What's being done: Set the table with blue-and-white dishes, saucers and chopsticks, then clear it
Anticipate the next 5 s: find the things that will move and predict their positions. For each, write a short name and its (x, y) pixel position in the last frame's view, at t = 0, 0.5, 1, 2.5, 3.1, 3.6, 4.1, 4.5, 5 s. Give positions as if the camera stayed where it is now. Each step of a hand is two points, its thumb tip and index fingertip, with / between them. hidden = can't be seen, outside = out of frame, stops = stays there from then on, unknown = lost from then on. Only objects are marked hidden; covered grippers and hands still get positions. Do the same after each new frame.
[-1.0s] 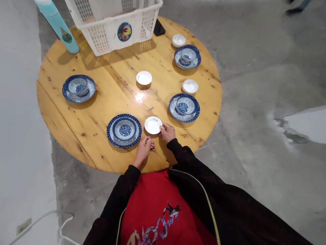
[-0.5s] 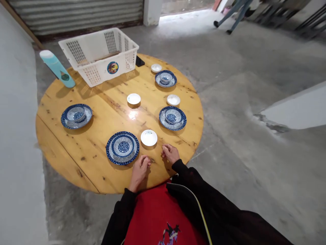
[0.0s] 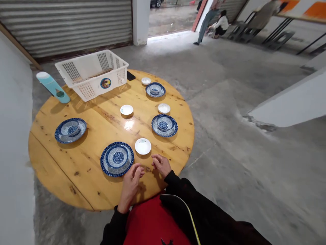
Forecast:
small white saucer: (126, 110) (126, 110) (126, 110) hidden (93, 147) stops
left hand: (141, 168)/(143, 167) (120, 160)/(121, 160) (84, 170)/(91, 169) (83, 176)/(89, 179) (80, 159)/(85, 161) (84, 154)/(88, 153) (84, 154)/(89, 153) (85, 154)/(90, 152) (82, 155)/(85, 154)
right hand: (153, 159)/(151, 158) (156, 149)/(153, 149) (140, 154)/(141, 153) unknown

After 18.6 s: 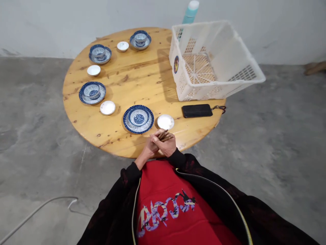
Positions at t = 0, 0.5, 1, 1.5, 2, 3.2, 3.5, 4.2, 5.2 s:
bunch of wooden chopsticks: (163, 135) (163, 137) (163, 133) (159, 133) (161, 134) (164, 138) (166, 132) (157, 128) (165, 137)
pair of wooden chopsticks: hidden hidden hidden hidden hidden hidden hidden (171, 127) (165, 122)
right hand: (149, 135)/(155, 140) (150, 132)/(153, 136) (150, 129)/(153, 135) (157, 137)/(157, 125) (166, 132)/(163, 130) (171, 135)/(167, 131) (175, 130)/(172, 127) (176, 114)/(174, 116) (166, 104)/(168, 104)

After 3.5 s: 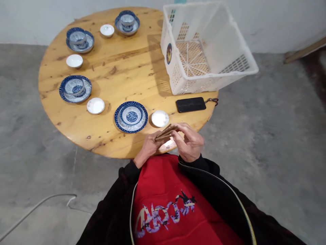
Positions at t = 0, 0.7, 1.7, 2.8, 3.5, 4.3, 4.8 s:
bunch of wooden chopsticks: (162, 135) (152, 128) (160, 135) (163, 136) (138, 133) (132, 141) (120, 145)
pair of wooden chopsticks: hidden (166, 125) (159, 119) (159, 119) (157, 117) stops
right hand: (172, 132)/(169, 129) (172, 113)/(170, 115) (159, 100)/(161, 100) (157, 100)/(159, 103) (165, 115)/(164, 117) (134, 135)/(141, 139) (119, 148)/(120, 153)

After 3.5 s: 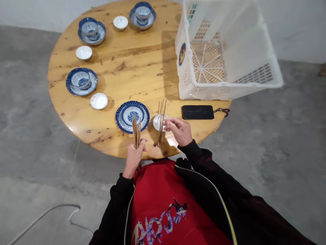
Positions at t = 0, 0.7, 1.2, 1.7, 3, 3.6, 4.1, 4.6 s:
bunch of wooden chopsticks: (137, 135) (127, 144) (115, 147) (114, 156) (114, 157) (112, 144) (110, 168) (79, 174)
pair of wooden chopsticks: hidden hidden hidden hidden hidden hidden (123, 153) (107, 143)
left hand: (145, 140)/(148, 145) (136, 149)/(144, 154) (130, 150)/(128, 149) (130, 157)/(128, 153) (132, 154)/(129, 155) (118, 148)/(124, 148) (114, 174)/(115, 183) (87, 177)/(93, 186)
right hand: (167, 122)/(165, 123) (129, 140)/(136, 144) (111, 153)/(112, 157) (110, 159)/(100, 158) (104, 161)/(99, 162) unknown

